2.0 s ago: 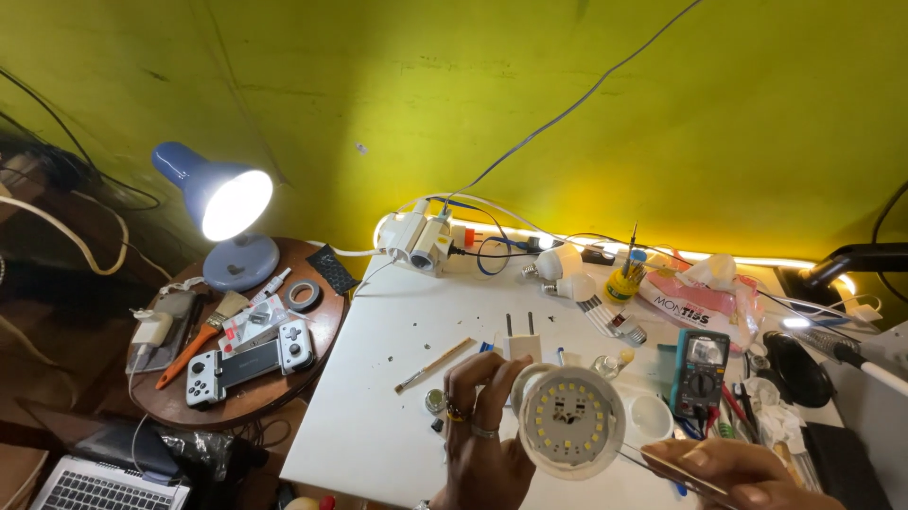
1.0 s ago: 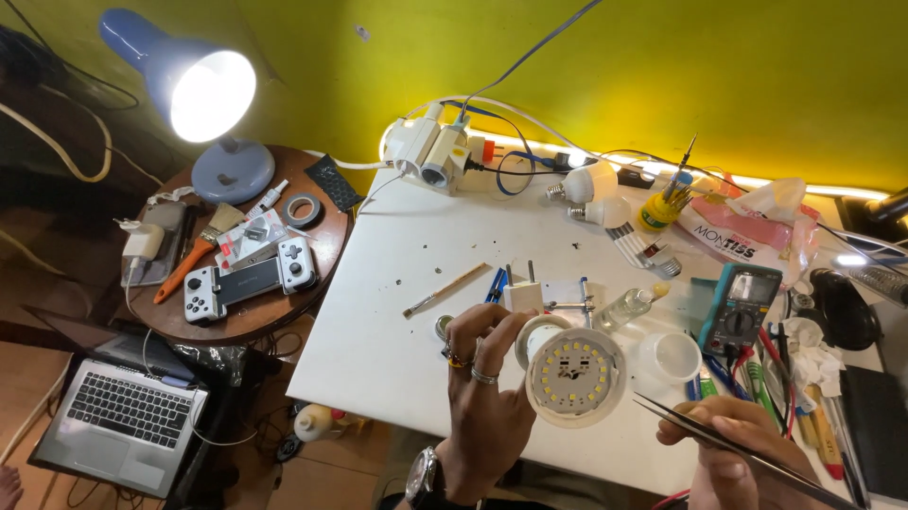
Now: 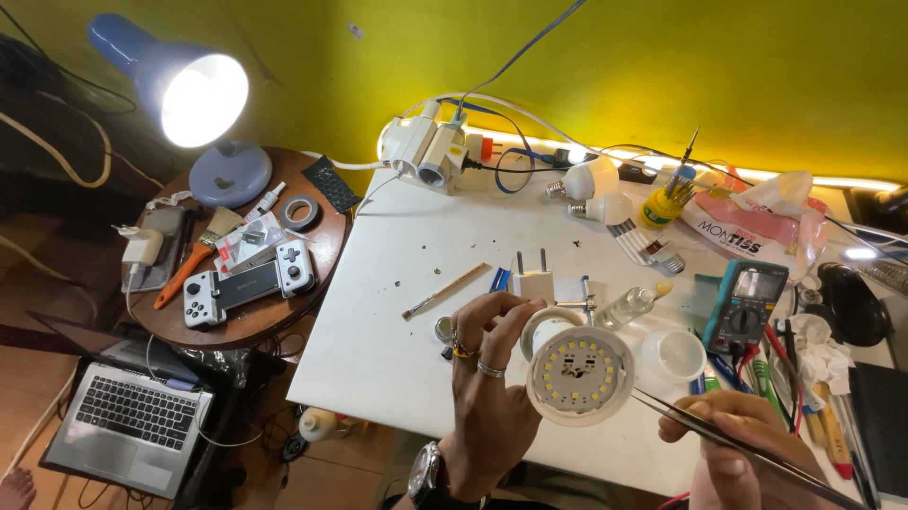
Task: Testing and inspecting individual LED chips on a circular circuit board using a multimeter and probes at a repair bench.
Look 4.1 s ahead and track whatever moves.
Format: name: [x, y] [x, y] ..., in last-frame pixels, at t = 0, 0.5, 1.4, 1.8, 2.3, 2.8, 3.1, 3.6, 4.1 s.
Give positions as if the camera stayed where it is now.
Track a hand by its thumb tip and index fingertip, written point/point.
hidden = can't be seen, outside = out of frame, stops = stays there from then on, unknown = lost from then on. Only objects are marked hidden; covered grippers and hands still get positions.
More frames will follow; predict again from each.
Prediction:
open LED bulb in plug-in socket adapter: [575, 373] [590, 349] [559, 291] [564, 296] [571, 296] [568, 300] [559, 296] [569, 270] [564, 269]
metal tweezers: [741, 448] [757, 430] [721, 389] [705, 388] [661, 379] [674, 384] [685, 388] [684, 372] [675, 374]
left hand: [540, 347]/[532, 306] [550, 329]/[549, 289] [542, 298]/[533, 259] [543, 304]/[535, 261] [547, 298]/[542, 258] [550, 299]/[539, 261] [560, 315]/[542, 274] [577, 307]/[544, 326] [567, 307]/[559, 328]
right hand: [725, 446]/[721, 417] [734, 420]/[729, 391] [692, 389]/[694, 353] [674, 383]/[676, 358] [641, 380]/[646, 351] [645, 374]/[642, 340] [659, 379]/[654, 344] [661, 344]/[645, 309] [638, 357]/[633, 326]

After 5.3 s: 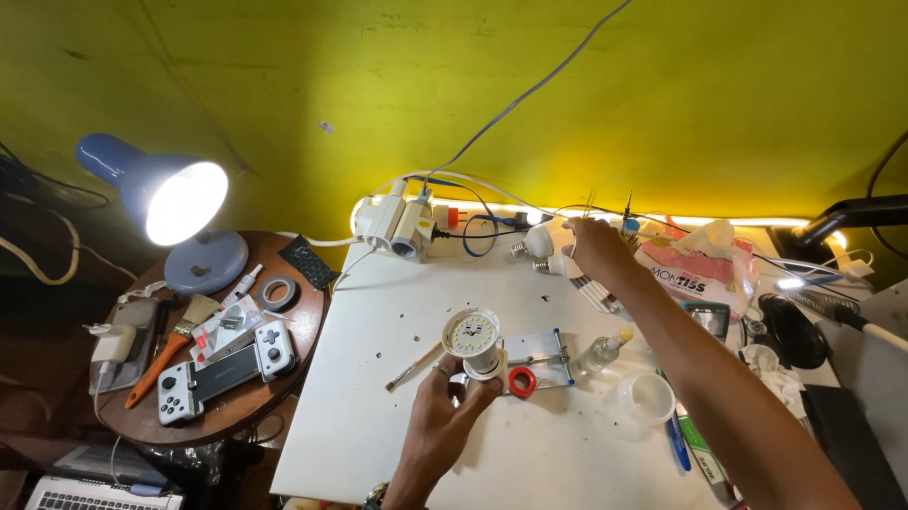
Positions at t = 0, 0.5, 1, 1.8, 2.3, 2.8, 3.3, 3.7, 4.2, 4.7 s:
open LED bulb in plug-in socket adapter: [475, 344] [462, 338] [488, 338] [521, 340] [507, 339] [464, 332] [477, 353] [457, 327] [439, 341] [487, 357]
metal tweezers: [586, 221] [554, 204] [683, 213] outside [693, 204] [567, 206] [548, 236] [532, 262] [511, 296] [517, 306]
large white LED bulb: [542, 241] [537, 241] [600, 256] [779, 311] [607, 242] [543, 241] stops
left hand: [497, 379]/[491, 351] [483, 373]/[479, 344] [508, 376]/[503, 356] [541, 381]/[536, 359] [529, 381]/[523, 351] [487, 370]/[477, 351] [492, 379]/[477, 341] [477, 369]/[461, 352] [461, 376]/[443, 347] [502, 388]/[482, 345]
right hand: [565, 253]/[565, 224] [559, 261]/[546, 224] [626, 283]/[620, 210] [838, 343]/[781, 232] [624, 270]/[621, 207] [574, 250]/[554, 214] [588, 276]/[562, 255] [587, 277]/[562, 259] [522, 327]/[511, 329] [636, 398]/[652, 369]

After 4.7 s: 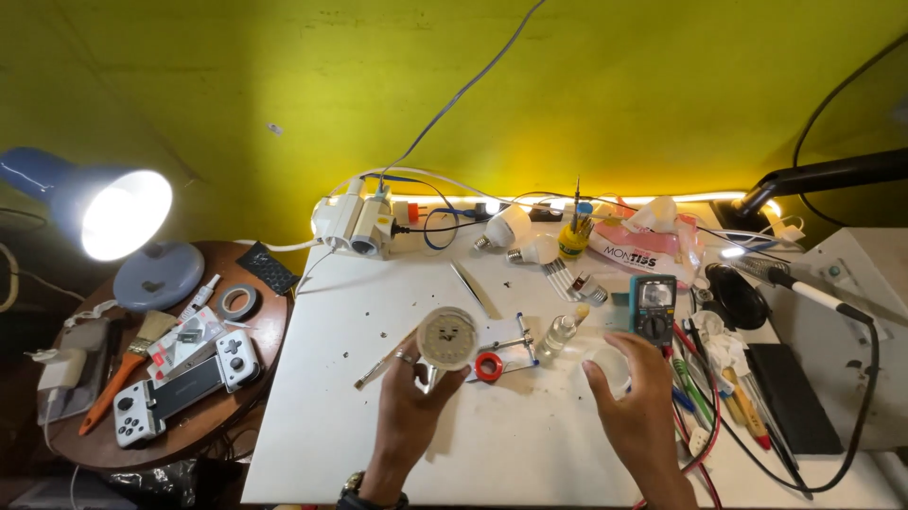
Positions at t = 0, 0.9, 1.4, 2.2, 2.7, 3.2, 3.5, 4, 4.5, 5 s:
open LED bulb in plug-in socket adapter: [447, 340] [523, 373] [538, 373] [554, 401] [550, 407] [564, 395] [514, 376] [531, 376] [525, 373] [536, 370]
left hand: [463, 368]/[442, 329] [527, 367]/[509, 335] [531, 364]/[512, 332] [539, 373]/[519, 346] [520, 362]/[505, 346] [546, 389]/[520, 357] [496, 416]/[493, 358] [528, 407]/[511, 365] [525, 402]/[507, 357] [535, 400]/[516, 358]
right hand: [590, 365]/[605, 337] [580, 380]/[595, 351] [571, 423]/[598, 352] [525, 458]/[575, 352] [518, 471]/[571, 359] [544, 453]/[580, 348] [503, 411]/[526, 344] [525, 400]/[541, 350] [516, 398]/[537, 350] [535, 400]/[549, 348]

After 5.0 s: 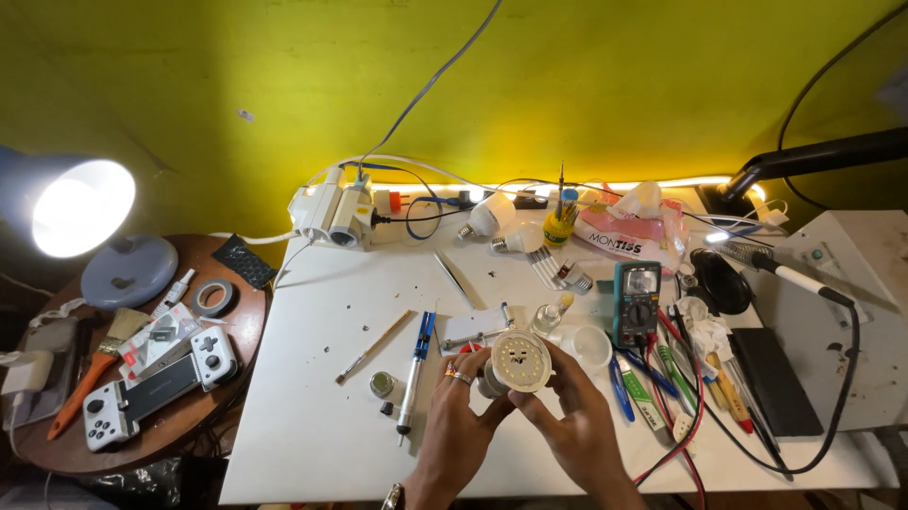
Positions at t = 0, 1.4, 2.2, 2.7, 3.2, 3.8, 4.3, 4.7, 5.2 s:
open LED bulb in plug-in socket adapter: [518, 363] [736, 190] [729, 171] [702, 155] [661, 136] [546, 103] [437, 241] [492, 301] [494, 346]
blue USB light with white cable: [721, 235] hidden [718, 233] [729, 215] [691, 156] outside [753, 121] [565, 272] [572, 368]
left hand: [517, 392]/[498, 350] [739, 214]/[717, 196] [737, 193]/[720, 191] [714, 177]/[687, 175] [678, 159]/[646, 161] [583, 146]/[566, 130] [468, 281]/[442, 245] [495, 337]/[472, 278] [489, 342]/[470, 296]
right hand: [516, 393]/[532, 340] [757, 210]/[748, 220] [733, 223]/[727, 224] [742, 197]/[741, 196] [687, 164]/[691, 161] outside [703, 132]/[733, 110] [572, 297]/[574, 283] [594, 362]/[587, 338]

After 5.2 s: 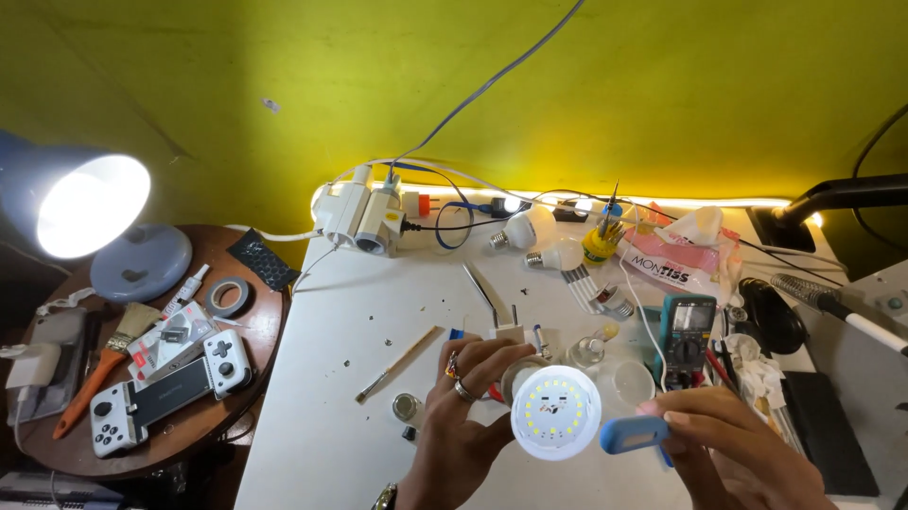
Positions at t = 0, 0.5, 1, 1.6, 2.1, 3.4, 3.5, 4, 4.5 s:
open LED bulb in plug-in socket adapter: [553, 411] [565, 411] [570, 415] [575, 414] [576, 418] [590, 433] [590, 434] [589, 441] [586, 447]
blue USB light with white cable: [634, 433] [666, 450] [655, 446] [656, 443] [670, 444] [673, 441] [679, 443] [682, 464] [683, 460]
left hand: [545, 403]/[527, 349] [557, 404]/[543, 352] [561, 404]/[550, 350] [566, 415]/[550, 357] [570, 425]/[550, 362] [583, 435]/[566, 374] [583, 435]/[566, 377] [581, 433]/[565, 375] [573, 428]/[563, 375]
right hand: [667, 437]/[663, 410] [694, 491]/[687, 418] [683, 447]/[681, 417] [682, 458]/[690, 421] [696, 447]/[696, 428] [675, 448]/[693, 424] [691, 457]/[700, 422] [696, 468]/[701, 439] [696, 462]/[707, 438]

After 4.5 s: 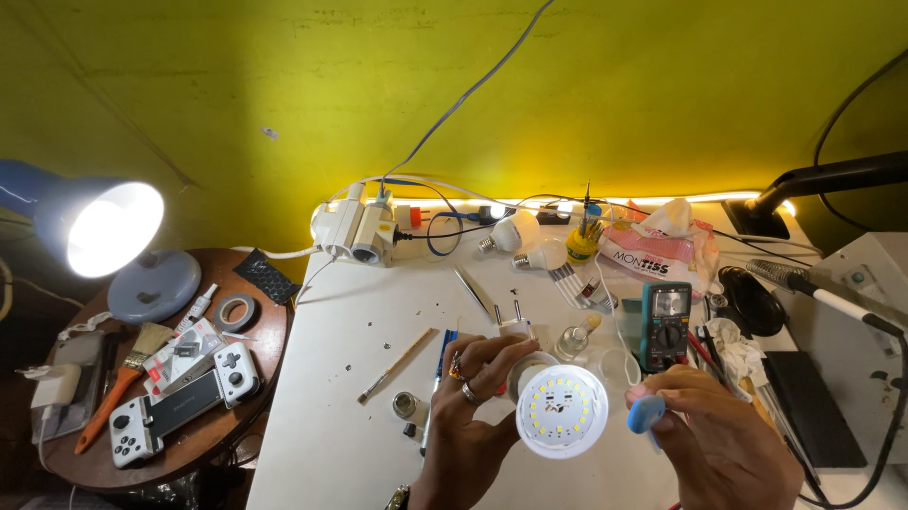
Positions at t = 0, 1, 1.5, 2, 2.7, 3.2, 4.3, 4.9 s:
blue USB light with white cable: [645, 414] [673, 432] [673, 422] [668, 427] [652, 407] [649, 413] [652, 418] [658, 422]
right hand: [657, 415]/[664, 391] [706, 487]/[682, 412] [673, 423]/[685, 396] [677, 422]/[679, 396] [668, 406]/[676, 388] [667, 407]/[670, 387] [675, 411]/[670, 390] [680, 411]/[672, 387]

